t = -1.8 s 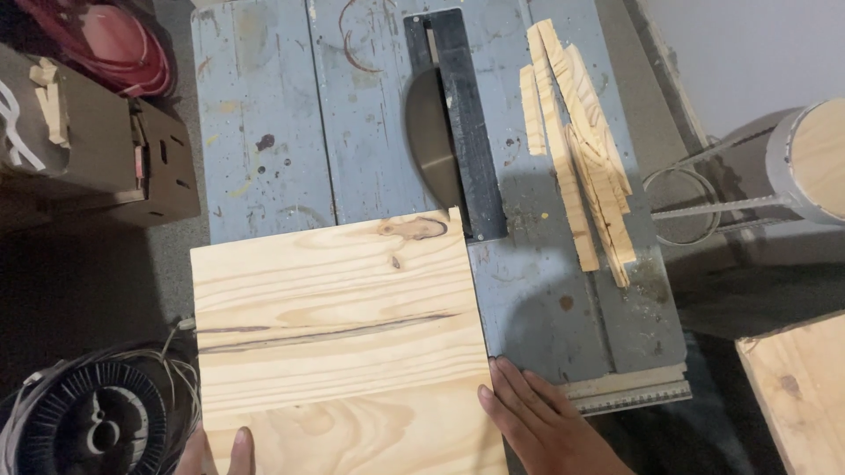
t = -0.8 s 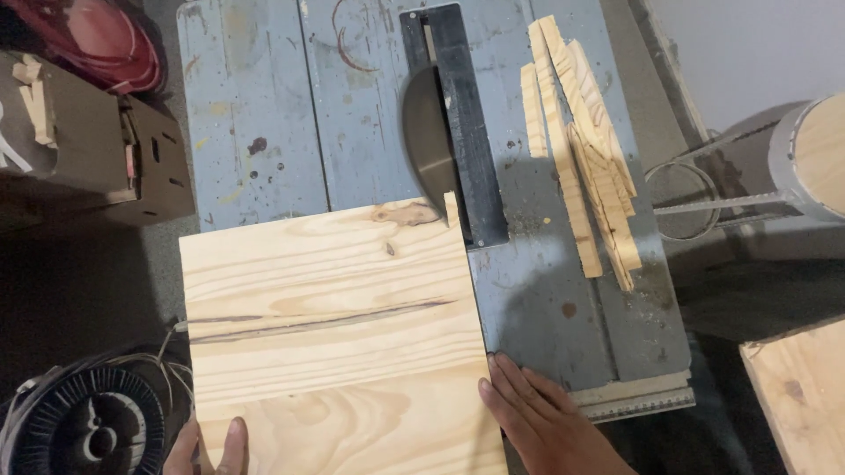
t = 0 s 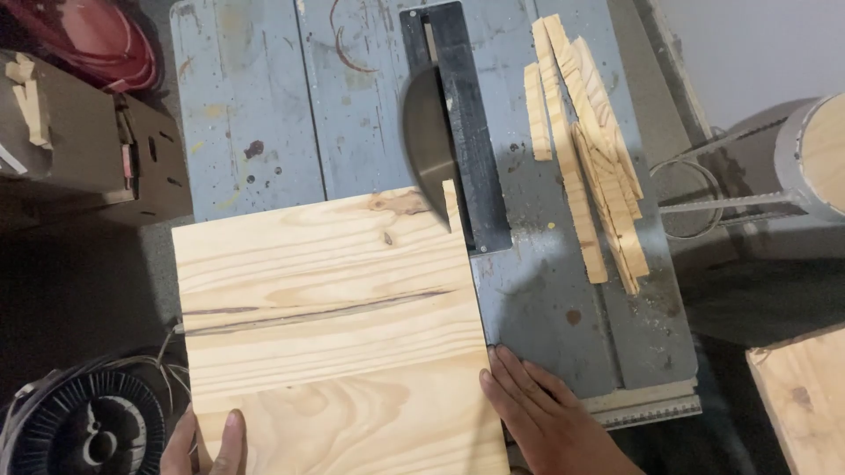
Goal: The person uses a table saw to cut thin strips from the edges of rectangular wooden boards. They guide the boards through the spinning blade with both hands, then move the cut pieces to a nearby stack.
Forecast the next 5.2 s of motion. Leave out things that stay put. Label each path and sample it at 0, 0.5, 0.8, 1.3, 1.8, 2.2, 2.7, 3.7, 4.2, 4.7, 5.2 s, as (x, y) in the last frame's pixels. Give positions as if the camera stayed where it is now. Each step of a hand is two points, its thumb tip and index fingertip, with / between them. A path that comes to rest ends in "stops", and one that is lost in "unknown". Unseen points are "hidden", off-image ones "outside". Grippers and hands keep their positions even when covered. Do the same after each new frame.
square pine board with dark streak: (334, 340) (333, 333) (331, 326) (331, 321) (328, 312) (327, 301) (326, 287) (322, 257) (322, 249) (320, 242) (318, 229)
left hand: (248, 427)/(201, 410) (247, 419)/(215, 408) (239, 411)/(234, 403) (235, 400)/(235, 397) (232, 394)/(233, 389) (232, 381)/(236, 377) (235, 374)/(233, 363) (238, 350)/(231, 333) (292, 395)/(227, 328) (298, 410)/(228, 320) (293, 405)/(240, 311)
right hand: outside/(482, 378) (482, 460)/(480, 370) (484, 455)/(478, 365) (478, 454)/(478, 360) (479, 442)/(477, 352) (490, 423)/(477, 347) (486, 411)/(473, 336) (480, 380)/(471, 328) (484, 370)/(471, 320) (483, 370)/(473, 322) (480, 358)/(470, 322)

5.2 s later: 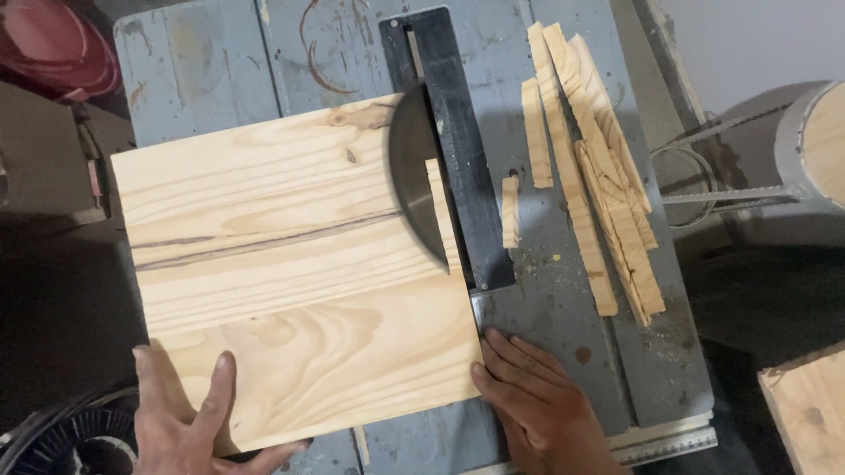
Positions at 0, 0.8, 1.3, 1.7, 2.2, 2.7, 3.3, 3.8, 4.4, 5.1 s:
square pine board with dark streak: (301, 267) (297, 245) (297, 233) (299, 229) (298, 224) (294, 215) (292, 205) (290, 197) (290, 187) (287, 179)
left hand: (286, 451)/(220, 363) (302, 417)/(221, 337) (295, 408)/(221, 323) (295, 404)/(225, 320) (292, 402)/(223, 316) (294, 394)/(222, 306) (290, 384)/(220, 295) (289, 376)/(220, 287) (288, 368)/(221, 276) (287, 358)/(217, 268)
right hand: (484, 400)/(472, 366) (476, 377)/(474, 369) (473, 363)/(471, 357) (452, 366)/(453, 370) (400, 394)/(393, 357) (401, 373)/(394, 349) (394, 364)/(388, 340) (389, 355)/(387, 331) (379, 350)/(375, 328) (379, 339)/(374, 318)

